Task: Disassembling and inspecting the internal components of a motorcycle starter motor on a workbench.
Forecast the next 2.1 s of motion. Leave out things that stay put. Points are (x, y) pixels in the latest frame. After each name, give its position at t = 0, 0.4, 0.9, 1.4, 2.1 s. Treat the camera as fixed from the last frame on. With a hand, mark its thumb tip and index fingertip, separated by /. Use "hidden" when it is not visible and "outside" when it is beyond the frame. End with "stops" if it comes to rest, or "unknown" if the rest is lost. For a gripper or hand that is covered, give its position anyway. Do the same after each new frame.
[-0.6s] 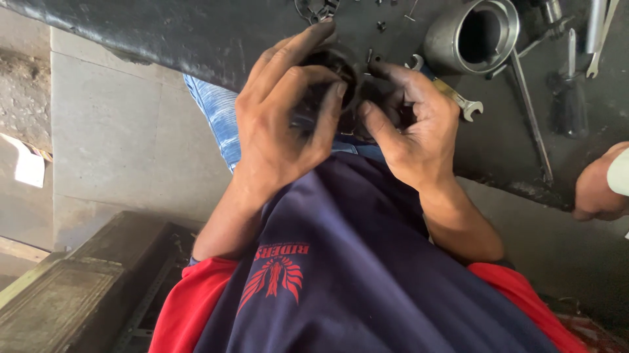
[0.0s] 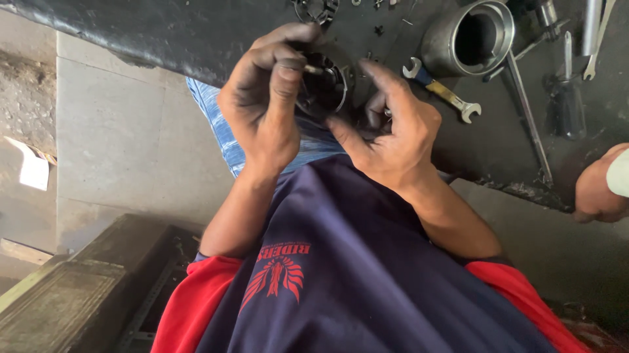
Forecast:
round metal starter motor end cap: (323, 85) (316, 73) (291, 63) stops
terminal bolt with brush lead: (314, 70) (255, 68) (258, 77) (255, 77) (302, 99)
small black insulator piece: hidden hidden hidden (308, 76) (357, 92)
left hand: (294, 64)/(301, 69) (210, 63)/(228, 57) (210, 73)/(225, 62) (211, 75)/(228, 69) (277, 96)/(282, 97)
right hand: (331, 116)/(367, 60) (333, 107)/(363, 64) (300, 85)/(303, 67) (297, 71)/(309, 64) (356, 98)/(374, 93)

